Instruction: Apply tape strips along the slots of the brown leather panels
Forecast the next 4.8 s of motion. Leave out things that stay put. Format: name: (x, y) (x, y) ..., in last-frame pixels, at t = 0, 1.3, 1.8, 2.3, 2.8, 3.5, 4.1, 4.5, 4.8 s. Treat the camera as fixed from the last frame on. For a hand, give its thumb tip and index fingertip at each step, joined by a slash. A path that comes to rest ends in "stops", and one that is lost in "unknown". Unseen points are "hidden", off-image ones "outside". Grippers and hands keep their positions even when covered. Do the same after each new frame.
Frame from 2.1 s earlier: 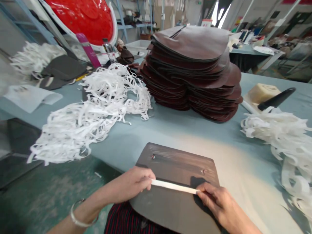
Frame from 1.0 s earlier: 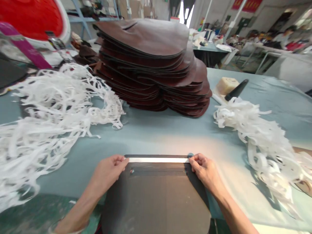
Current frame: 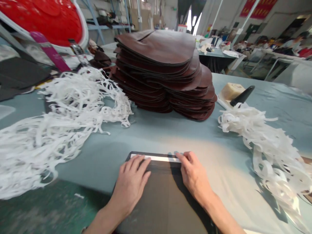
brown leather panel with slot: (163, 198) (152, 197) (153, 200) (139, 185) (147, 192) stops
white tape strip: hidden hidden hidden hidden (94, 134) (132, 144) (157, 171) (155, 167) (155, 168)
left hand: (144, 169)/(147, 158) (132, 160)/(136, 147) (134, 161)/(142, 151) (123, 157)/(132, 153) (81, 144)/(86, 133) (89, 137)/(93, 129) (134, 168)/(135, 173) (128, 160)/(127, 165) (127, 161)/(127, 164)
right hand: (184, 163)/(177, 156) (155, 158)/(149, 157) (180, 164)/(174, 163) (155, 157)/(155, 159) (102, 128)/(99, 135) (147, 150)/(151, 157) (181, 174)/(181, 180) (179, 174)/(181, 178) (178, 175)/(182, 180)

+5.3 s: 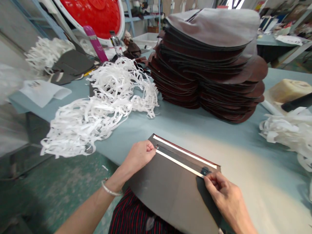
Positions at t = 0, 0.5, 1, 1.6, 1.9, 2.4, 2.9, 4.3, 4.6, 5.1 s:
brown leather panel with slot: (172, 189) (172, 189) (172, 189) (172, 189) (171, 180) (165, 174) (160, 174) stops
white tape strip: (179, 164) (180, 163) (179, 163) (175, 158) (171, 156) (169, 153) (174, 157) (175, 157) (175, 158) (171, 155)
left hand: (154, 150)/(153, 153) (154, 162)/(160, 153) (165, 173)/(170, 158) (167, 164)/(169, 153) (155, 146)/(146, 132) (149, 142)/(147, 135) (147, 145)/(150, 137) (146, 142)/(152, 136) (146, 142)/(153, 138) (149, 144)/(154, 140)
right hand: (206, 178)/(208, 185) (212, 181)/(211, 186) (212, 182)/(213, 185) (188, 170)/(186, 172) (179, 162)/(178, 164) (180, 157)/(184, 163) (158, 142)/(153, 139) (156, 141)/(156, 141) (158, 144)/(155, 142) (165, 153)/(160, 150)

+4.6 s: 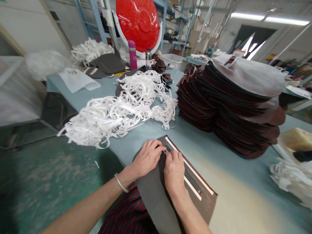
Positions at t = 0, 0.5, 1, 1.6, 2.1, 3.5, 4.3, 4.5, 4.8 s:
brown leather panel with slot: (166, 192) (168, 192) (169, 192) (170, 191) (176, 197) (182, 158) (184, 161) stops
left hand: (160, 152)/(166, 150) (162, 156)/(167, 153) (164, 160)/(168, 158) (162, 158)/(169, 157) (168, 165)/(170, 155) (138, 134)/(141, 131) (123, 116)/(120, 102) (123, 115)/(122, 101) (126, 116)/(131, 112)
right hand: (170, 158)/(167, 155) (175, 169)/(170, 164) (173, 167)/(169, 162) (200, 211)/(195, 197) (203, 210)/(196, 198) (160, 156)/(161, 158) (136, 111)/(134, 113) (134, 110)/(131, 110) (141, 122)/(138, 123)

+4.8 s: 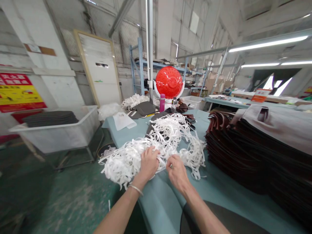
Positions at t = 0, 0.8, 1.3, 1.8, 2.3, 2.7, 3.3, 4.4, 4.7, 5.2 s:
white tape strip: hidden (203, 175) (184, 170) (174, 179) (165, 170) (165, 174) (162, 164) (148, 181) (144, 189) (158, 217)
left hand: (155, 158)/(160, 154) (187, 167)/(187, 173) (178, 164)/(179, 167) (174, 167)/(173, 172) (167, 170)/(164, 168) (160, 168)/(156, 169) (133, 165)/(129, 164) (130, 167)/(126, 165) (126, 164)/(119, 163) (129, 166)/(124, 165)
right hand: (171, 167)/(168, 169) (206, 180)/(202, 179) (190, 167)/(184, 173) (174, 170)/(174, 171) (167, 169)/(167, 172) (173, 162)/(173, 169) (186, 153)/(184, 156) (161, 181)/(162, 190) (159, 195)/(160, 206) outside

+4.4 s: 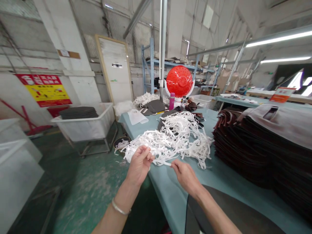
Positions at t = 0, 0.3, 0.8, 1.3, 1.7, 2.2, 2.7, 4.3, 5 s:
white tape strip: (163, 162) (161, 167) (172, 183) (197, 199) outside outside outside outside outside
left hand: (151, 150)/(147, 149) (148, 147)/(142, 146) (151, 148)/(147, 147) (170, 160)/(162, 156) (210, 219)/(196, 199) (192, 182)/(185, 174) outside (185, 207)/(186, 206) (187, 217)/(189, 213)
right hand: (173, 164)/(173, 171) (172, 172)/(172, 181) (182, 203)/(188, 214) outside outside outside outside outside outside

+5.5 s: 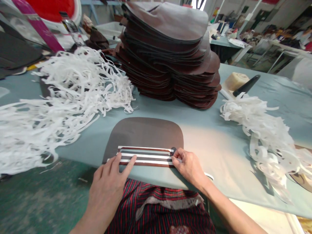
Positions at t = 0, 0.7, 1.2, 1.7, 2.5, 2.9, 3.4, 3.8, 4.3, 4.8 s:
white tape strip: (146, 156) (136, 158) (131, 162) (125, 168) (140, 155) (138, 155) (137, 155) (144, 156) (147, 156) (147, 156)
right hand: (175, 158)/(175, 161) (158, 156)/(158, 157) unknown

